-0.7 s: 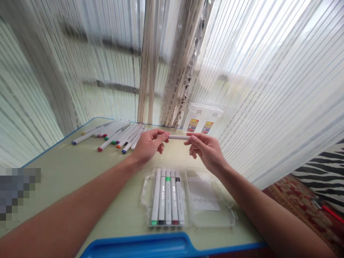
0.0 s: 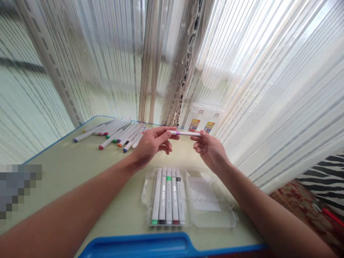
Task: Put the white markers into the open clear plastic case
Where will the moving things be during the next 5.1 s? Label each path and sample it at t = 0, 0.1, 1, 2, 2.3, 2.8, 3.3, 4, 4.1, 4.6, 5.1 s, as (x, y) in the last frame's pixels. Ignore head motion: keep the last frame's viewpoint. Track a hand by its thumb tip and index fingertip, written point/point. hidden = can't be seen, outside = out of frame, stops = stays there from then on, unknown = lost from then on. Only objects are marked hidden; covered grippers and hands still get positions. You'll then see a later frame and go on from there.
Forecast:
white marker with purple band: (185, 133) (185, 133) (183, 136) (181, 147) (180, 144) (179, 137) (183, 135) (185, 136) (185, 137) (183, 138) (182, 146)
left hand: (174, 133)/(177, 131) (175, 134)/(178, 131) (176, 137)/(173, 138) (183, 148)/(177, 151) (180, 144)/(175, 147) (176, 136)/(174, 140) (169, 132)/(173, 133) (174, 138)/(177, 136) (174, 139)/(177, 137) (177, 140)/(172, 142) (182, 148)/(174, 149)
right hand: (199, 130)/(195, 134) (200, 129)/(195, 133) (196, 132)/(193, 138) (182, 150)/(186, 149) (186, 142)/(185, 143) (197, 134)/(188, 134) (198, 131)/(192, 134) (200, 130)/(194, 133) (200, 130)/(194, 133) (198, 131)/(192, 136) (185, 147)/(192, 147)

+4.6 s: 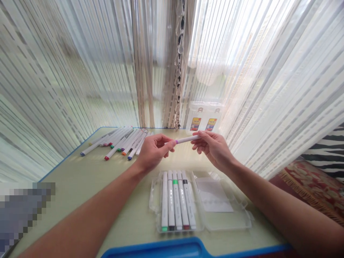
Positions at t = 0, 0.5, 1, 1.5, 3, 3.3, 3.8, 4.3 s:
white marker with purple band: (185, 140) (184, 148) (184, 149) (181, 138) (183, 145) (183, 150) (179, 145) (185, 138)
left hand: (178, 143)/(174, 145) (185, 150)/(177, 152) (184, 149)/(178, 153) (170, 133)/(174, 138) (180, 144)/(178, 146) (185, 152)/(175, 152) (182, 145)/(173, 148) (173, 137)/(176, 137)
right hand: (198, 131)/(193, 136) (187, 149)/(194, 148) (188, 145)/(192, 149) (198, 133)/(189, 136) (191, 140)/(193, 143) (185, 152)/(190, 149) (193, 139)/(187, 141) (200, 130)/(193, 134)

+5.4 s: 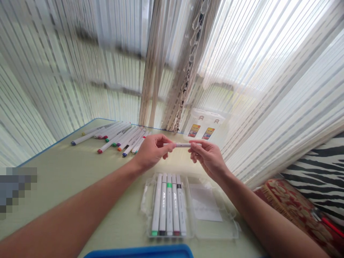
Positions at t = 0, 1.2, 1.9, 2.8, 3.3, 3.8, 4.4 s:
white marker with purple band: (182, 145) (180, 141) (179, 140) (185, 144) (171, 143) (166, 144) (171, 151)
left hand: (178, 145)/(173, 147) (177, 139)/(174, 143) (175, 136)/(171, 135) (190, 149)/(190, 145) (163, 132)/(165, 136) (163, 135)/(167, 138) (169, 137)/(169, 139)
right hand: (192, 144)/(190, 143) (198, 139)/(191, 139) (194, 142)/(192, 144) (184, 154)/(181, 153) (184, 162)/(182, 146) (185, 161)/(181, 148) (189, 155)/(181, 148)

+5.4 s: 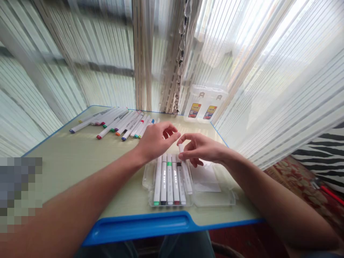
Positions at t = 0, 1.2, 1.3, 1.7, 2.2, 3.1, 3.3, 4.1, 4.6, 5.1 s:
white marker with purple band: (185, 168) (190, 188) (190, 185) (191, 182) (191, 186) stops
left hand: (181, 134)/(178, 135) (198, 190)/(192, 152) (196, 194)/(194, 150) (194, 195)/(195, 141) (188, 184)/(191, 141) (170, 153)/(171, 156) (169, 152)/(170, 156) (162, 155)/(168, 152) (161, 151)/(166, 147) (159, 152)/(161, 151)
right hand: (179, 158)/(179, 147) (185, 172)/(185, 159) (185, 173)/(184, 158) (184, 174)/(186, 158) (184, 174)/(185, 159) (180, 157)/(184, 159) (180, 152)/(185, 157) (170, 165)/(162, 163) (177, 146)/(173, 145) (170, 183)/(159, 178)

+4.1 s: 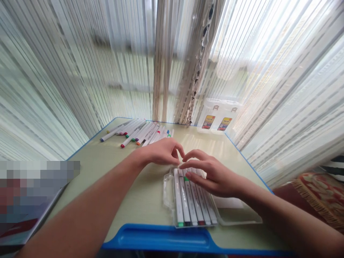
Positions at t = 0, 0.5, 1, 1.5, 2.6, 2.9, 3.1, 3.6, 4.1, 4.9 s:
left hand: (178, 166)/(184, 163) (177, 161)/(182, 158) (175, 162)/(176, 161) (176, 163)/(177, 160) (175, 163)/(177, 160) (176, 162)/(177, 160) (176, 162)/(177, 161) (178, 162)/(177, 161) stops
right hand: (188, 176)/(180, 173) (193, 157)/(189, 156) (188, 195)/(177, 188) (190, 195)/(176, 185) (187, 194)/(180, 168) (190, 188)/(185, 166) (191, 190)/(184, 165) (199, 198)/(186, 165) (201, 190)/(189, 161) (201, 187)/(188, 159)

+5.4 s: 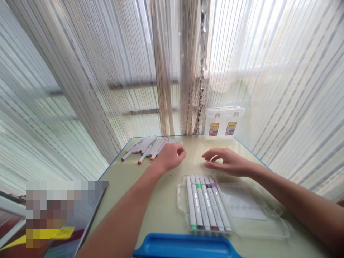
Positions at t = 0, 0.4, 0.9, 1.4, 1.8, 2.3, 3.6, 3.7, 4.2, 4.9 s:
white marker with pale cap: (182, 146) (182, 146) (182, 146) (198, 145) (217, 145) (207, 141) (206, 149) (207, 148) (206, 148) (208, 150)
left hand: (186, 153)/(185, 157) (173, 140)/(172, 143) (185, 154)/(182, 154) (189, 150)/(188, 151) (205, 153)/(203, 153) (198, 146)/(196, 142) (203, 149)/(206, 145) (201, 147)/(203, 145) (200, 153)/(201, 144) (197, 147)/(199, 149)
right hand: (206, 165)/(203, 161) (207, 160)/(205, 159) (207, 160)/(205, 160) (205, 160)/(205, 163) (208, 151)/(203, 151) (210, 147)/(208, 151) (210, 151)/(206, 152) (209, 151)/(207, 153) stops

